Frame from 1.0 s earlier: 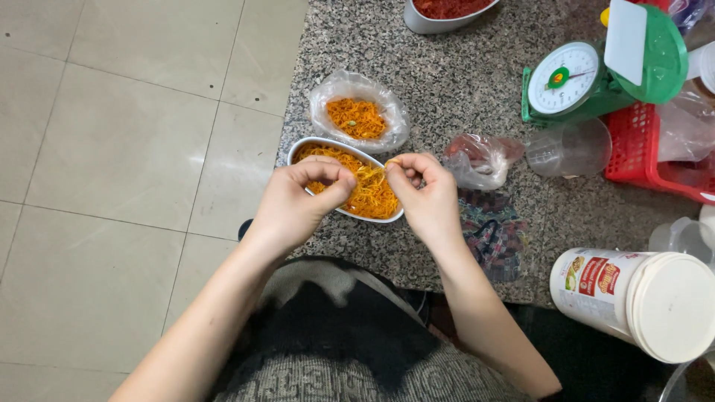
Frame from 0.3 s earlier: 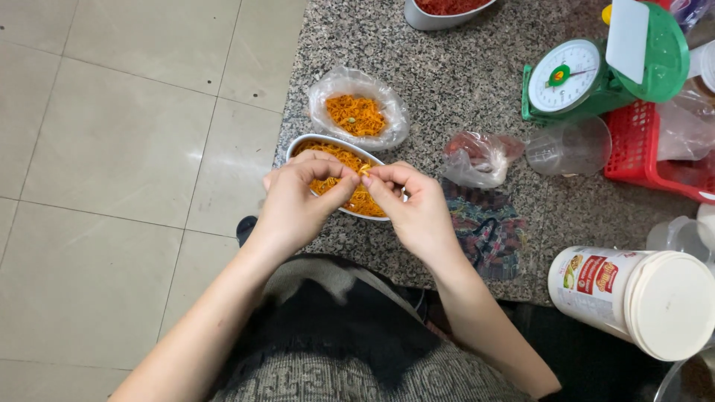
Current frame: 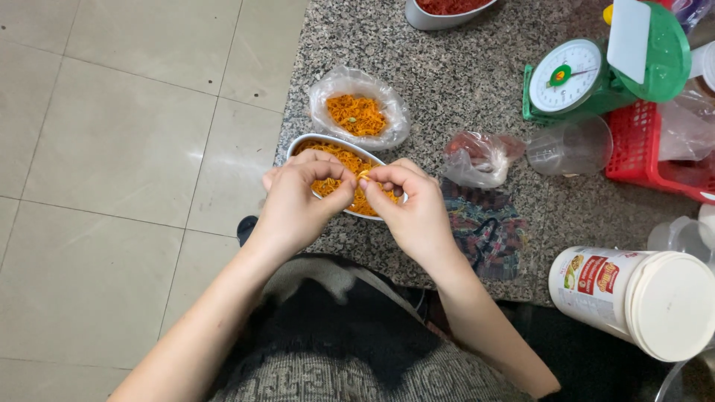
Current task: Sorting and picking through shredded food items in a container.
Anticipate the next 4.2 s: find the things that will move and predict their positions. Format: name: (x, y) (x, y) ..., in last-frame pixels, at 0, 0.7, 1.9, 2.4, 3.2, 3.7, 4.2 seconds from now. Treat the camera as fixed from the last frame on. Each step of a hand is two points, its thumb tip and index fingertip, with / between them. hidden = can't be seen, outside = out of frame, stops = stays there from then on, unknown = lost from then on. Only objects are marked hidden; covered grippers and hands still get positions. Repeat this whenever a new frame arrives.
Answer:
right hand: (366, 186)/(367, 178) (370, 184)/(371, 175) (368, 188)/(372, 175) (370, 185)/(371, 174) (383, 175)/(384, 170) (369, 186)/(369, 181) (367, 189)/(368, 181)

